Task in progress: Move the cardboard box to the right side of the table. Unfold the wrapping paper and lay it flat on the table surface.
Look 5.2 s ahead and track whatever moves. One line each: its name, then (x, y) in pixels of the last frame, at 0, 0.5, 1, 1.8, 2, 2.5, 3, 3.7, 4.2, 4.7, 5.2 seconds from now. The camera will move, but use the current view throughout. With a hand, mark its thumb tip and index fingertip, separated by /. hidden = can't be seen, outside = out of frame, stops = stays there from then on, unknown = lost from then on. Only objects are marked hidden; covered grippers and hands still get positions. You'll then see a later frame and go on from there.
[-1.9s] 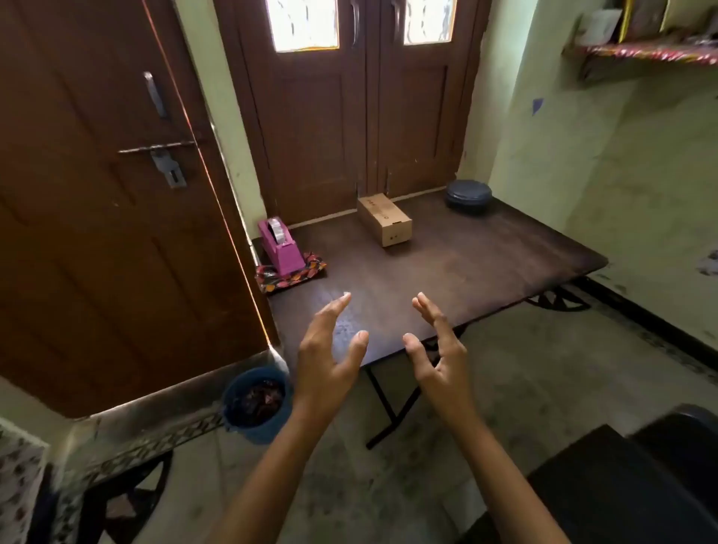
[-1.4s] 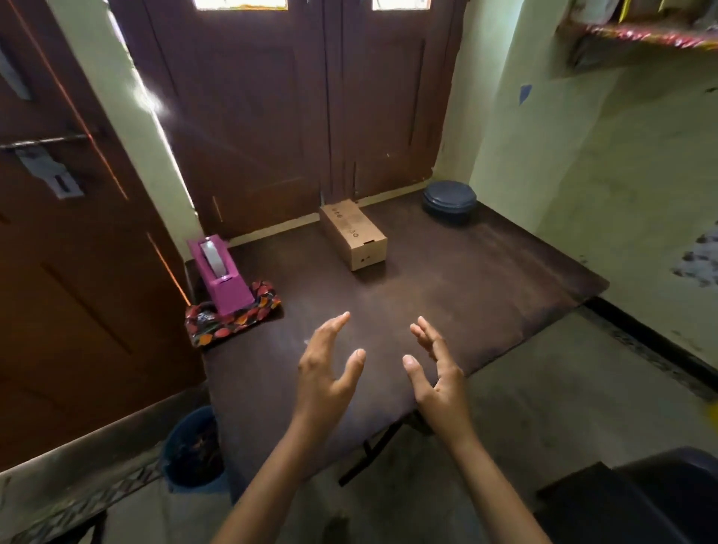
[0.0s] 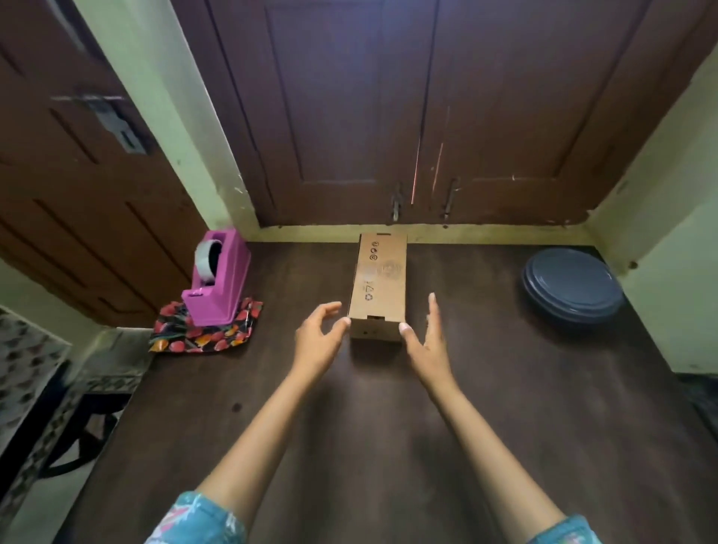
brown cardboard box: (379, 285) (380, 285) (392, 295) (656, 454) (696, 472) (688, 470) (705, 474) stops
left hand: (345, 317)/(342, 303) (370, 276)/(362, 265) (377, 295)/(365, 273) (663, 469)/(630, 416) (714, 500)/(682, 445) (715, 502)/(652, 439) (542, 430)/(544, 413) (202, 361)/(206, 352) (166, 328)/(148, 322) (172, 321)/(167, 317) (183, 325)/(178, 331)
right hand: (401, 325)/(427, 294) (390, 282)/(398, 269) (400, 302)/(411, 284) (694, 474)/(696, 438) outside outside (609, 441)/(605, 413) (278, 356)/(271, 344) (203, 318)/(215, 288) (210, 308)/(215, 292) (206, 298)/(217, 284)

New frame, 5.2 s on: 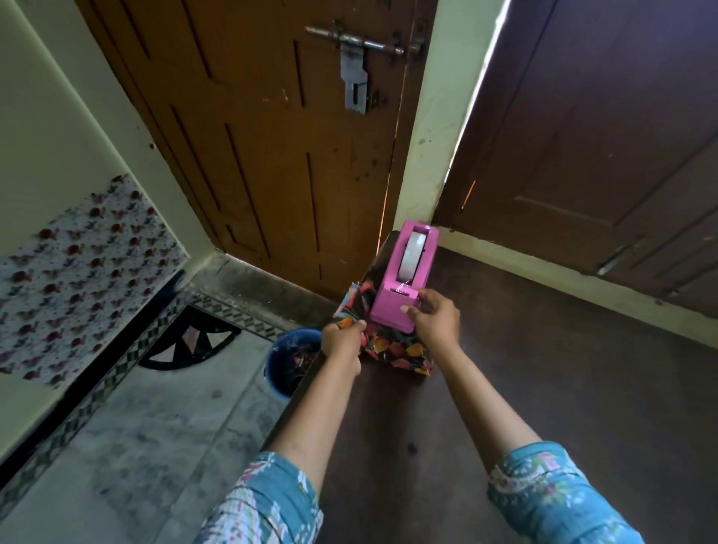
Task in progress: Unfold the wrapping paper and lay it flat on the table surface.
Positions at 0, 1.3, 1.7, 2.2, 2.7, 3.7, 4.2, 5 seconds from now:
tulip-print wrapping paper: (384, 340) (584, 456) (691, 511) (676, 531) (669, 533) (635, 516) (607, 499) (595, 499)
left hand: (364, 323)/(350, 323) (590, 435)/(560, 388) outside/(704, 512) outside (638, 514)/(648, 520) (607, 494)/(627, 509) (672, 537)/(662, 506) (558, 460)/(554, 465)
right hand: (402, 306)/(412, 291) (665, 525)/(635, 494) outside outside outside outside/(672, 524) outside/(657, 507) outside/(653, 508)

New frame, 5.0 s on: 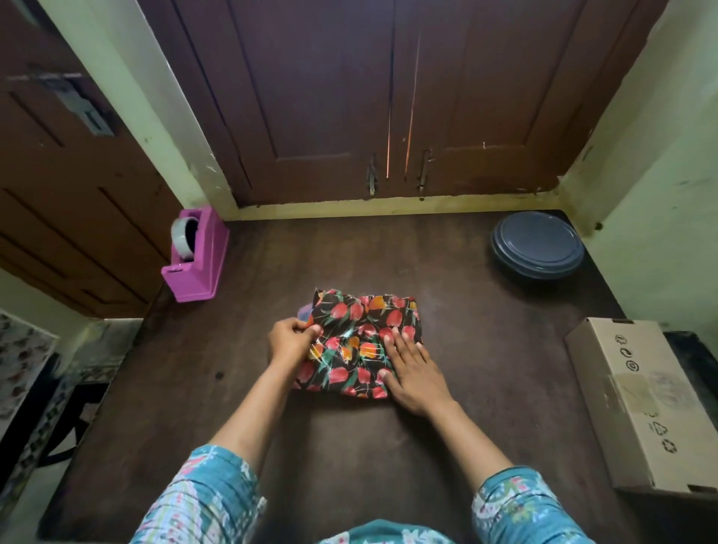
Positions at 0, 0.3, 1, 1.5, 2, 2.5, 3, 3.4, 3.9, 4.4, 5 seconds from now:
tulip-print wrapping paper: (357, 343) (359, 343) (352, 341) (357, 351) (359, 352) (354, 349) (346, 319) (352, 332) (353, 323) (365, 313) (378, 311)
left hand: (321, 329)/(316, 333) (307, 327)/(311, 334) (309, 324)/(293, 292) (339, 328)/(334, 302) (346, 293)/(352, 294) (366, 290)/(350, 301) (356, 274)/(367, 275) (360, 284)/(366, 288) (334, 277)/(338, 283) (326, 302)/(327, 296) (336, 321)/(334, 306)
right hand: (381, 365)/(390, 329) (386, 361)/(398, 327) (387, 341)/(393, 320) (400, 324)/(400, 304) (405, 322)/(404, 320) (398, 324)/(387, 296) (357, 266)/(364, 280) (379, 282)/(378, 303) (391, 298)/(387, 311) (414, 289)/(417, 294) (429, 307)/(451, 281)

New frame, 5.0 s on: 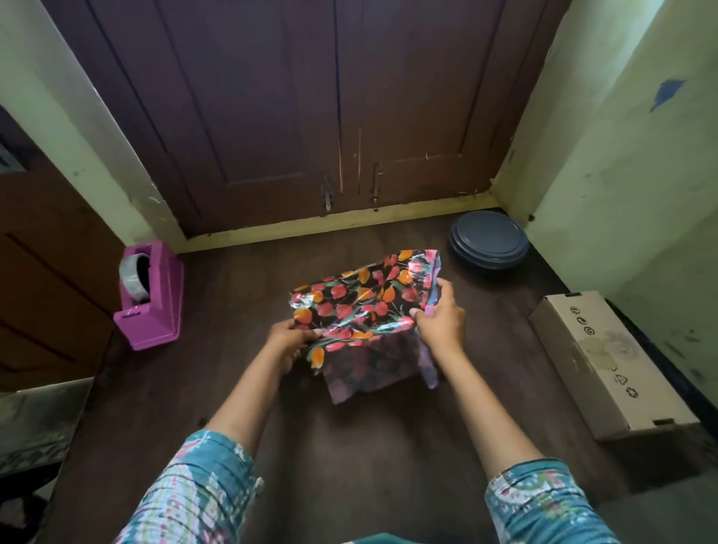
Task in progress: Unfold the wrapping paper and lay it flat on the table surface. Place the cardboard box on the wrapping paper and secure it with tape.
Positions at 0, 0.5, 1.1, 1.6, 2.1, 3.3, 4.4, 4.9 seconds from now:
tulip-print wrapping paper: (365, 322) (355, 333) (364, 345) (360, 344) (365, 347) (355, 353) (360, 347) (373, 357)
left hand: (323, 339)/(317, 325) (267, 331)/(243, 322) (286, 342)/(264, 331) (285, 357)/(255, 338) (336, 320)/(347, 310) (344, 303)/(348, 292) (351, 366)/(334, 337) (532, 324)/(503, 301)
right hand: (415, 309)/(430, 282) (449, 316)/(450, 299) (420, 348)/(458, 343) (441, 315)/(461, 309) (435, 285)/(420, 291) (349, 389)/(364, 356) (381, 379)/(386, 342) (613, 364)/(637, 338)

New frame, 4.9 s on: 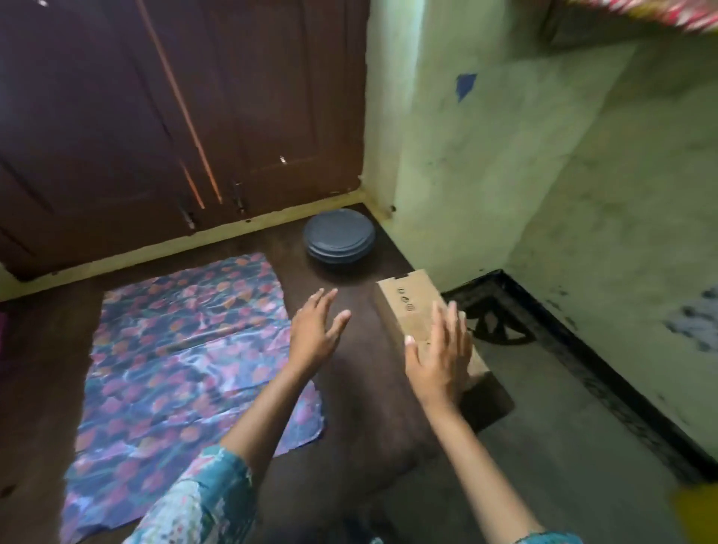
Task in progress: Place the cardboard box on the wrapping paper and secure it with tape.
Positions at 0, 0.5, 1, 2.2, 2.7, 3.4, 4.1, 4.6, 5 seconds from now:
brown cardboard box: (424, 325) (431, 330) (283, 319) (192, 335) (189, 342) (187, 335) (187, 349) (180, 372) (180, 372)
tulip-print wrapping paper: (185, 376) (185, 376) (185, 376) (185, 376) (185, 376) (218, 387) (154, 392) (176, 402) (181, 403)
left hand: (349, 312)/(334, 293) (411, 307)/(382, 274) (223, 306)/(207, 309) (143, 358)/(116, 338) (141, 358)/(124, 335) (183, 276)/(181, 264) (131, 330)/(131, 330) (147, 367)/(154, 365) (159, 381)/(166, 356)
right hand: (411, 335)/(435, 307) (439, 362)/(494, 365) (319, 320)/(356, 291) (226, 322)/(259, 287) (174, 353)/(184, 336) (177, 352)/(178, 323) (189, 387)/(182, 339) (215, 361)/(195, 331) (231, 360)/(210, 338)

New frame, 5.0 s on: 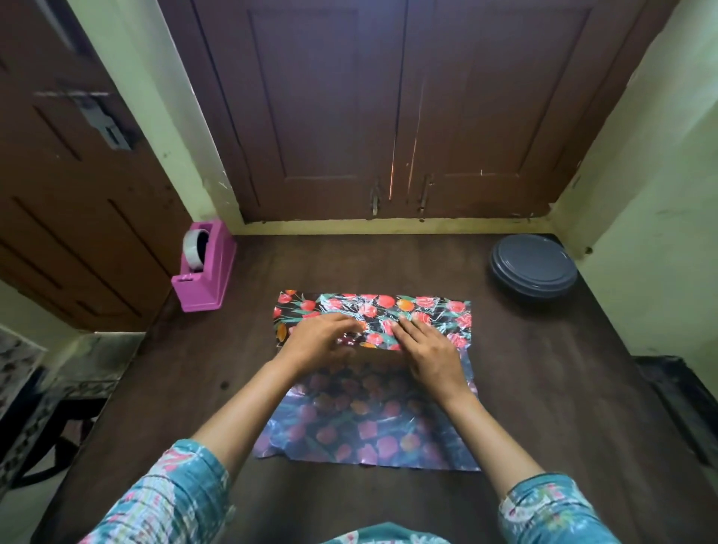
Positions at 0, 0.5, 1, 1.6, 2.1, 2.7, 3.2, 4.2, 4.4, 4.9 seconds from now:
brown cardboard box: (374, 353) (374, 353) (374, 353) (378, 352) (379, 350) (375, 349) (378, 347) (375, 341) (375, 341) (365, 342)
left hand: (353, 350)/(360, 329) (364, 351)/(386, 312) (359, 344)/(385, 308) (369, 345)/(387, 307) (371, 343)/(390, 310) (361, 345)/(375, 309) (362, 344)/(381, 307) (361, 335)/(378, 303) (361, 336)/(378, 302) (340, 353)/(352, 315)
right hand: (406, 354)/(395, 327) (367, 424)/(381, 390) (393, 398)/(423, 368) (405, 353)/(423, 346) (422, 355)/(430, 353) (408, 377)/(433, 349) (408, 378)/(436, 349) (388, 354)/(432, 356) (390, 352)/(429, 321) (373, 351)/(383, 316)

